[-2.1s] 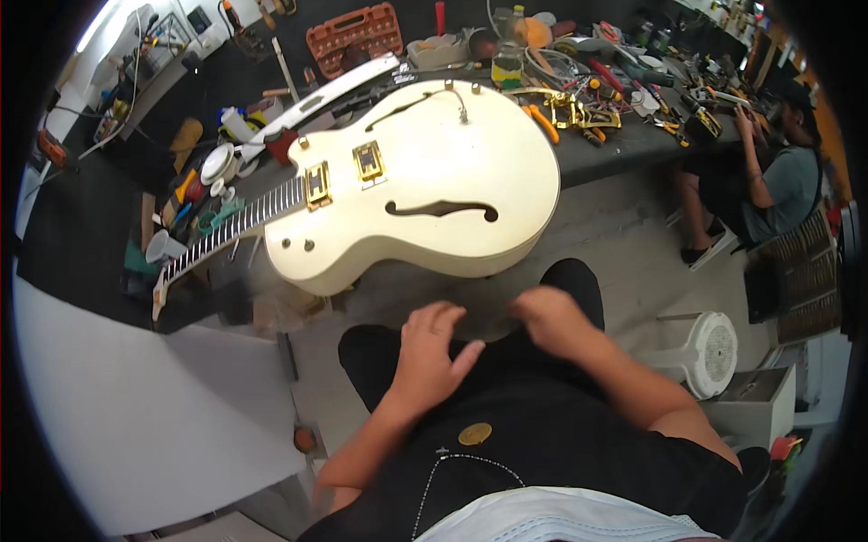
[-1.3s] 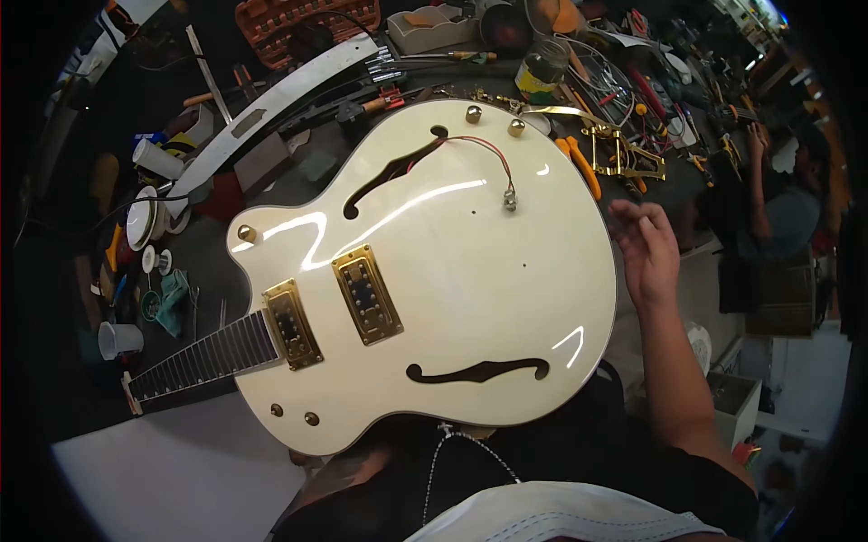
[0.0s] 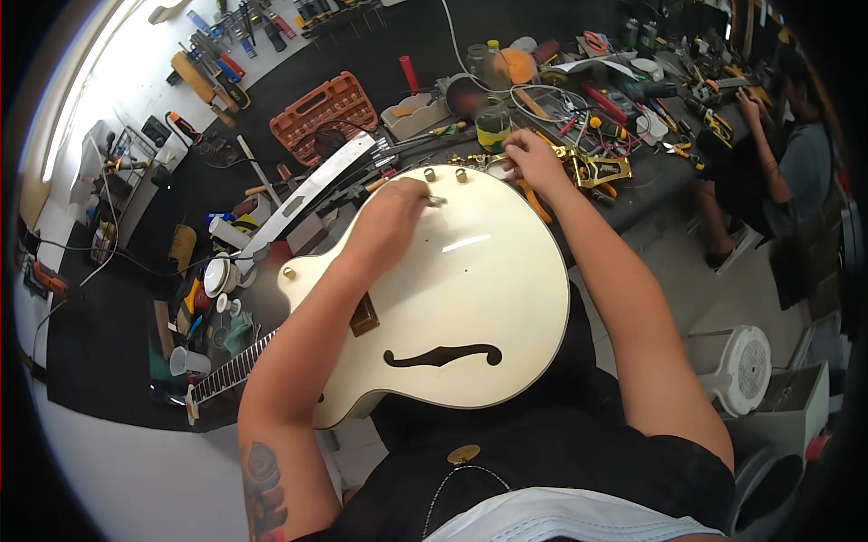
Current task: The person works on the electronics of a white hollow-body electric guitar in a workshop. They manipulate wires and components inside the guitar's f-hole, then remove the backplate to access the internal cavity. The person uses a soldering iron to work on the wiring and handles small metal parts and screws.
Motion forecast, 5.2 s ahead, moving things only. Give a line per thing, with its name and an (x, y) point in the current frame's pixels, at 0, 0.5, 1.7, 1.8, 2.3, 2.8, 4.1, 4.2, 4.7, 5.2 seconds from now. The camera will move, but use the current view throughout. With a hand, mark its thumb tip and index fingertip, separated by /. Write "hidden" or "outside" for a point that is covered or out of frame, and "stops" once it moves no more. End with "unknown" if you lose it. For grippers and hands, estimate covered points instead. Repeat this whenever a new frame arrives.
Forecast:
output jack with red and black wires: (434, 202) (321, 191) (342, 196) (342, 196) (344, 196) (346, 193) (364, 209) (429, 191) stops
left hand: (421, 203)/(424, 193) (324, 198)/(331, 198) (340, 207)/(345, 214) (340, 208)/(346, 215) (343, 207)/(347, 215) (344, 206)/(348, 213) (366, 211)/(366, 201) (371, 194)/(372, 174) (435, 154)/(439, 140) (433, 151)/(434, 142)
right hand: (506, 148)/(503, 147) (460, 143)/(456, 146) (468, 155)/(463, 159) (474, 155)/(467, 158) (480, 156)/(472, 157) (460, 155)/(454, 155) (454, 129)/(458, 140) stops

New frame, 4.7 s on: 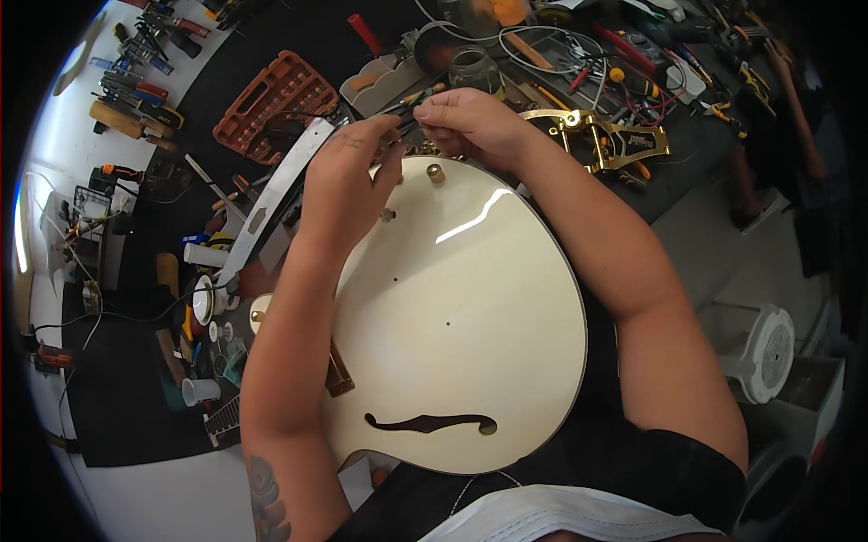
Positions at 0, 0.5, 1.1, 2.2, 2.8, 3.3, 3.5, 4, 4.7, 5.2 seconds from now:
small metal nut: (415, 112) (416, 115) (406, 133) (407, 144) (413, 138) (413, 139) (410, 139) (411, 138) (411, 137) (407, 132)
left hand: (396, 149)/(399, 129) (394, 145)/(393, 132) (396, 142)/(396, 136) (402, 141)/(410, 147) (400, 149)/(401, 138) (404, 156)/(405, 142) (404, 158)/(403, 144) (404, 149)/(403, 142) (405, 144)/(403, 141) (400, 142)/(394, 132)
right hand: (417, 111)/(429, 129) (416, 111)/(431, 129) (411, 137)/(409, 128) (425, 145)/(420, 138) (415, 137)/(416, 138) (415, 138)/(414, 145) (412, 139)/(412, 147) (410, 138)/(412, 144) (409, 136)/(409, 139) (410, 131)/(408, 133)

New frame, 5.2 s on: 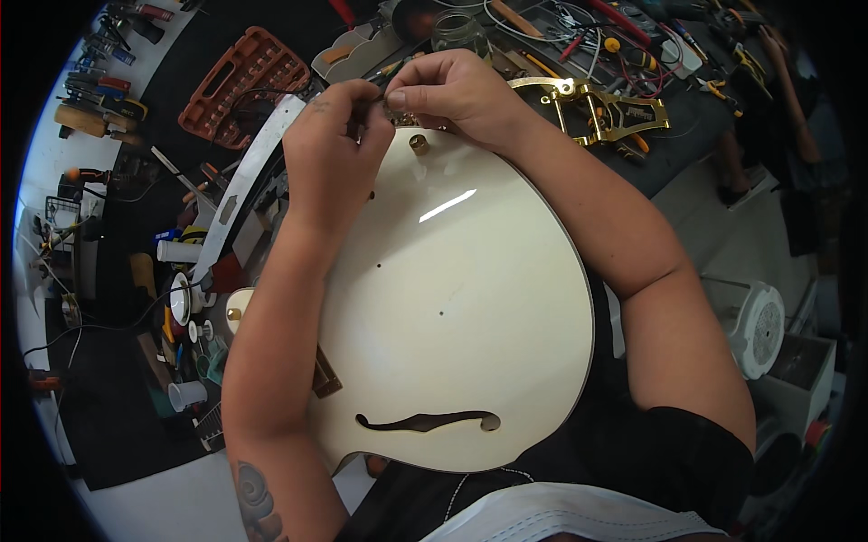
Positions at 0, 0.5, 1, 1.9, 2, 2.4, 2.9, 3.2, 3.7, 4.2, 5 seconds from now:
left hand: (377, 112)/(370, 101) (375, 110)/(375, 109) (349, 108)/(358, 105) (369, 103)/(384, 123) (369, 101)/(385, 123) (366, 99)/(386, 120) (366, 98)/(385, 118) (370, 101)/(387, 117) (378, 100)/(388, 118) (368, 93)/(385, 112) (388, 109)/(393, 108)
right hand: (388, 100)/(386, 102) (390, 105)/(388, 104) (432, 87)/(424, 86) (439, 112)/(430, 117) (437, 109)/(425, 113) (440, 115)/(422, 117) (436, 119)/(421, 122) (428, 122)/(421, 125) (428, 128)/(419, 132) (428, 146)/(424, 135) (440, 137)/(437, 125)

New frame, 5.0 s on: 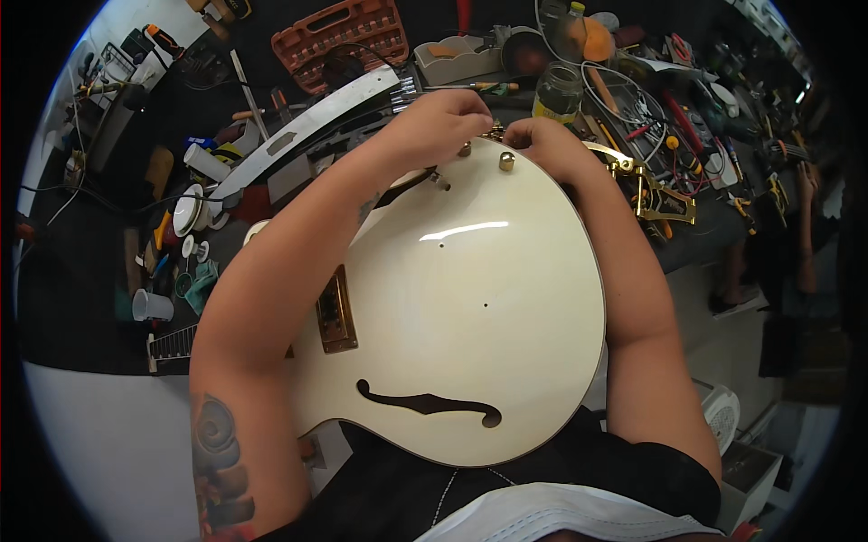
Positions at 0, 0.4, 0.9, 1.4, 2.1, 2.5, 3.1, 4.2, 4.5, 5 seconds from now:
output jack with red and black wires: (441, 182) (441, 182) (441, 182) (441, 182) (387, 196) (393, 200) hidden hidden hidden hidden
left hand: (487, 120)/(485, 121) (513, 147)/(499, 146) (509, 158)/(491, 147) (481, 133)/(488, 130) (379, 201)/(387, 193) (386, 213)/(397, 199) stops
right hand: (506, 162)/(505, 151) (518, 166)/(515, 155) (515, 164)/(514, 150) (527, 169)/(524, 160) (522, 163)/(522, 156) (525, 163)/(527, 158) (520, 168)/(518, 161) (525, 171)/(523, 161) (532, 174)/(527, 165) (525, 179)/(524, 169)

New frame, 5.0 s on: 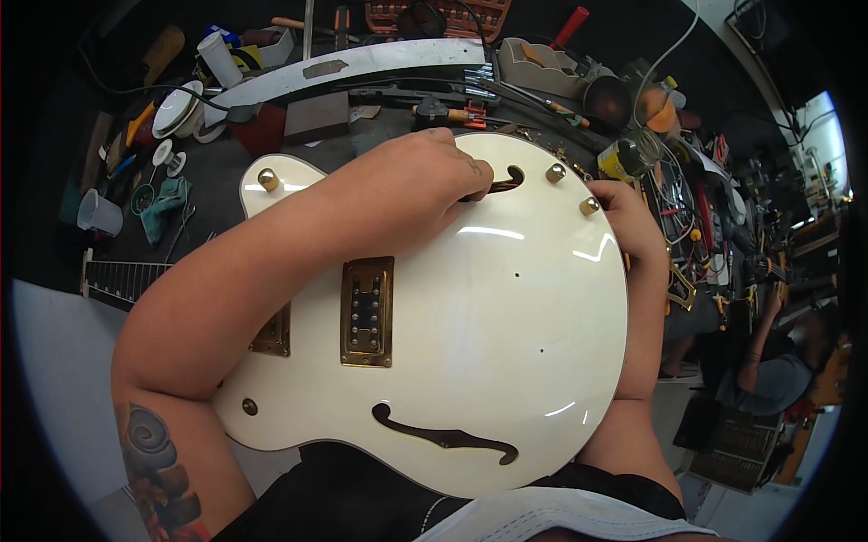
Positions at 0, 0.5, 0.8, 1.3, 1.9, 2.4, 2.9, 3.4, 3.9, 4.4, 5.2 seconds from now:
output jack with red and black wires: hidden hidden (459, 140) (434, 134) (431, 143) (406, 145) (385, 147) (387, 151) hidden hidden hidden
left hand: (441, 202)/(468, 193) (445, 189)/(470, 182) (443, 148)/(468, 137) (426, 138)/(444, 128) (424, 144)/(443, 138) (388, 148)/(405, 146) (344, 146)/(364, 143) (347, 150)/(363, 153) (348, 153)/(365, 153) (350, 154)/(363, 155) (351, 150)/(369, 148)
right hand: (572, 219)/(570, 206) (571, 208)/(572, 198) (583, 207)/(582, 199) (574, 205)/(574, 197) (567, 208)/(565, 196) (568, 213)/(568, 201) (567, 209)/(567, 198) (572, 208)/(571, 197) (577, 218)/(580, 207) (580, 223)/(580, 211) (608, 214)/(597, 204)

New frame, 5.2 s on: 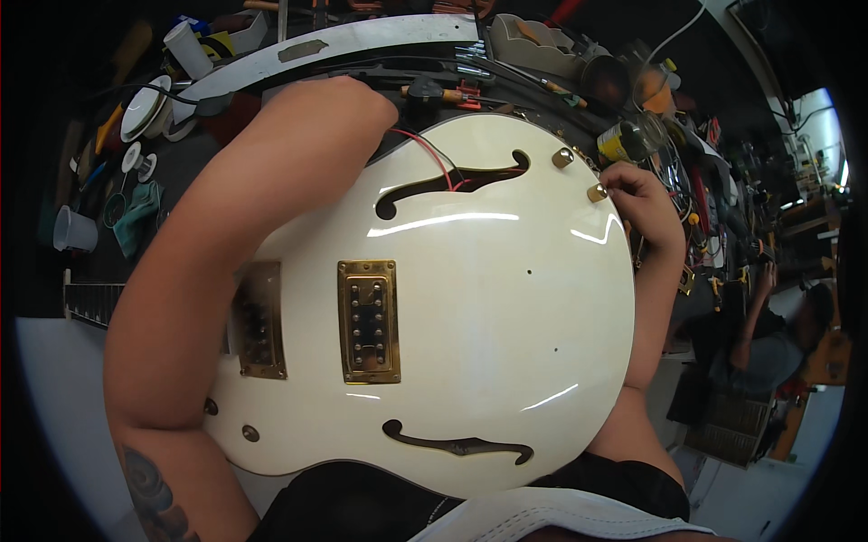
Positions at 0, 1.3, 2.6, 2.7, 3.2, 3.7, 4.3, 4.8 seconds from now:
white hollow-body electric guitar: (475, 316) (474, 314) (463, 330) (462, 324) (457, 326) (450, 325) (478, 299) (481, 290)
output jack with red and black wires: hidden hidden (386, 124) (387, 121) (403, 118) (390, 131) stops
left hand: (334, 138)/(354, 135) (342, 132)/(369, 124) (404, 218)/(409, 153) (403, 210)/(411, 144) (392, 196)/(395, 137) (374, 187)/(364, 133) unknown
right hand: (608, 197)/(596, 187) (589, 202)/(585, 194) (602, 194)/(596, 187) (607, 198)/(600, 186) (604, 192)/(597, 177) (596, 191)/(593, 180) (602, 197)/(594, 182) (604, 198)/(597, 186)

